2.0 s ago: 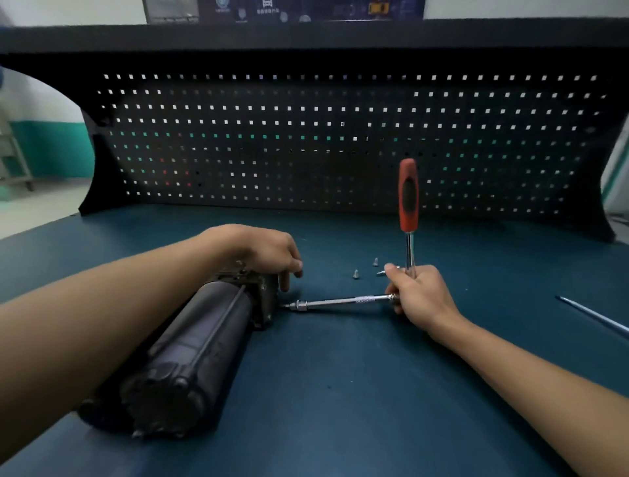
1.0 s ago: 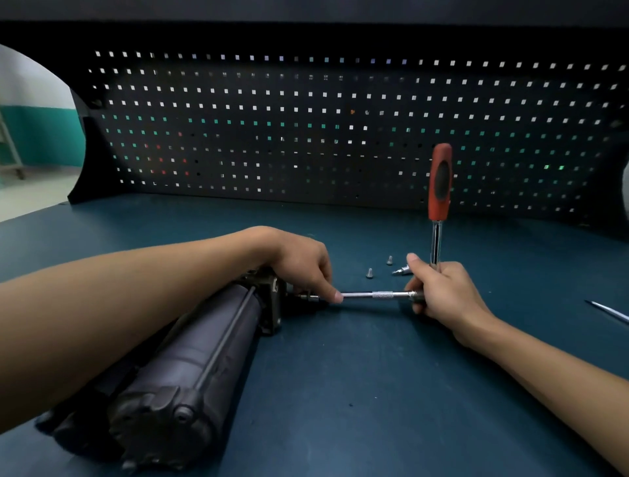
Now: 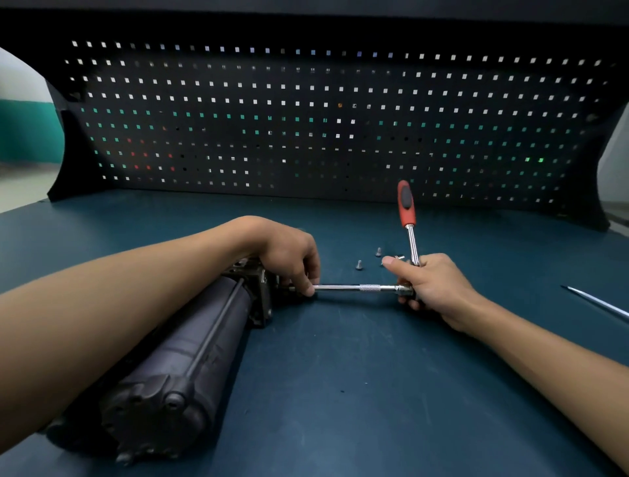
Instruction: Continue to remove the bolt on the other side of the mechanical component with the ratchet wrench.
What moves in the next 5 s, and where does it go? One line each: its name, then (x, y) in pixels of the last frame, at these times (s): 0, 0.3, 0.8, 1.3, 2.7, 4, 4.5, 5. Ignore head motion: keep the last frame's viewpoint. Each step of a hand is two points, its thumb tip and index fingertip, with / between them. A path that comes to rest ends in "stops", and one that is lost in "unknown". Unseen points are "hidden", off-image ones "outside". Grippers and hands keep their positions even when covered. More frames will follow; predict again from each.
red-handled ratchet wrench with extension bar: (413, 246) (415, 246) (424, 250) (424, 243) (423, 302) (421, 271) (420, 295) (414, 238)
right hand: (381, 257)/(405, 281) (382, 260)/(404, 279) (382, 269)/(406, 283) (390, 236)/(382, 275) (378, 289)/(375, 278) (380, 286)/(379, 290) (376, 276)/(382, 283) (387, 244)/(377, 282)

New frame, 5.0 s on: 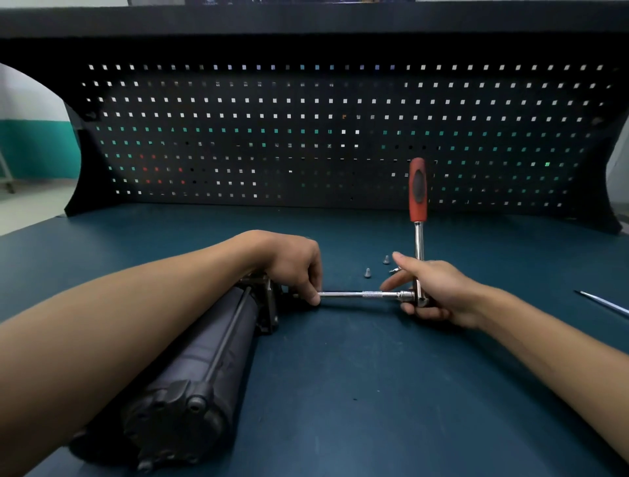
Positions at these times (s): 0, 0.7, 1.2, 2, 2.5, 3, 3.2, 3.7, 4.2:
red-handled ratchet wrench with extension bar: (420, 246) (434, 256) (436, 294) (418, 257) (437, 298) (431, 298) (430, 299) (416, 255) (428, 257)
right hand: (393, 252)/(384, 290) (397, 267)/(392, 297) unknown

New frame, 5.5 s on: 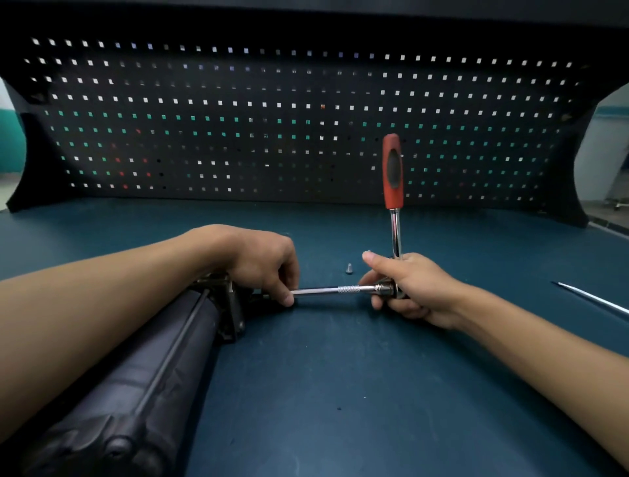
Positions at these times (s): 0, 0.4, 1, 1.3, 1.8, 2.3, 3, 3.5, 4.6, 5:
red-handled ratchet wrench with extension bar: (396, 236) (392, 238) (404, 301) (401, 250) (389, 245) (389, 248) (405, 284) (396, 236) (400, 289) (403, 261)
right hand: (362, 253)/(364, 286) (362, 260)/(363, 288) (357, 286)/(354, 284) (359, 255)/(363, 288) (358, 268)/(364, 290) (383, 279)/(369, 273) (384, 310)/(371, 289) (372, 262)/(365, 276) (367, 303)/(360, 289) (359, 265)/(358, 280)

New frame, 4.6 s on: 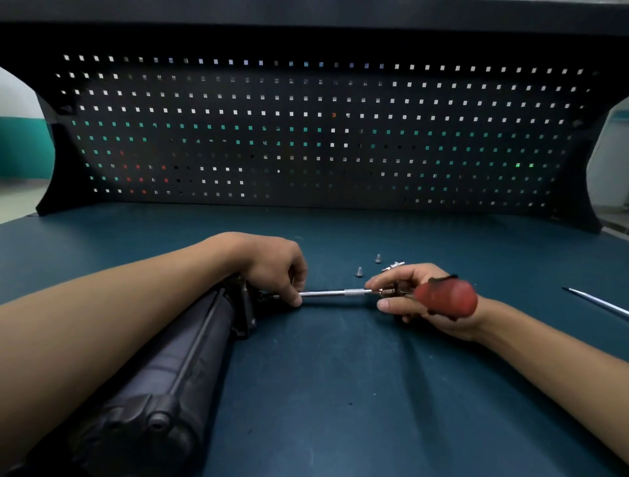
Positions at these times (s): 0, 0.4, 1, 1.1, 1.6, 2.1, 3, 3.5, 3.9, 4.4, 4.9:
red-handled ratchet wrench with extension bar: (409, 293) (412, 265) (396, 242) (389, 249) (389, 249) (406, 286) (400, 246) (388, 251) (385, 256) (409, 290) (401, 246)
right hand: (377, 307)/(370, 292) (370, 270)/(368, 284) (369, 254)/(372, 285) (371, 258)/(375, 281) (390, 278)/(375, 273) (391, 310)/(384, 294) (384, 269)/(373, 271) (381, 263)/(375, 279) (385, 270)/(376, 275) (388, 309)/(381, 293) (381, 271)/(370, 273)

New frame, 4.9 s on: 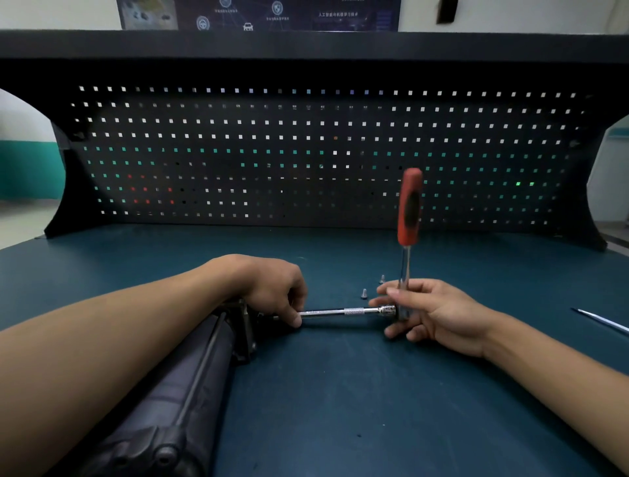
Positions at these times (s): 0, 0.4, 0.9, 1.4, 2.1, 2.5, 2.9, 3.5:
red-handled ratchet wrench with extension bar: (405, 268) (394, 267) (391, 270) (407, 306) (387, 267) (385, 276) (394, 263) (405, 291)
right hand: (386, 294)/(375, 295) (389, 288)/(379, 300) (391, 300)/(379, 295) (391, 327)/(390, 319) (379, 289)/(377, 296) (384, 297)/(376, 300) (390, 312)/(376, 288) (388, 332)/(374, 310)

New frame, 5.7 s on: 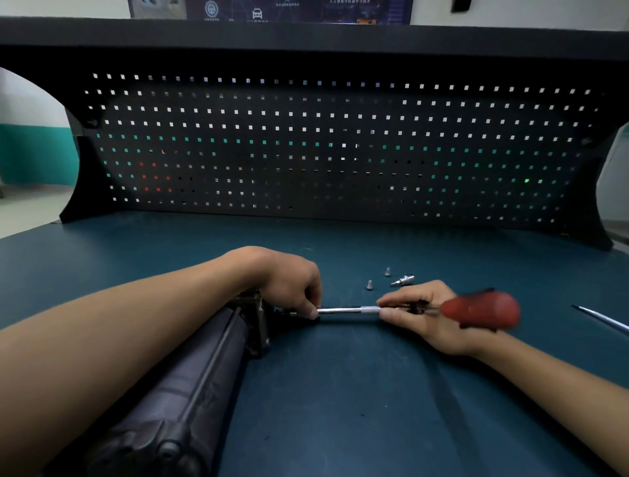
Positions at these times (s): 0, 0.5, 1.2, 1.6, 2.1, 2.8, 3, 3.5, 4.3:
red-handled ratchet wrench with extension bar: (432, 309) (413, 259) (407, 264) (422, 265) (428, 293) (399, 269) (398, 269) (423, 281) (424, 276)
right hand: (381, 313)/(372, 311) (379, 273)/(382, 303) (408, 303)/(386, 291) (412, 312)/(398, 282) (412, 324)/(385, 298) (401, 282)/(391, 290) (403, 288)/(390, 291) (408, 320)/(389, 295) (401, 298)/(386, 288)

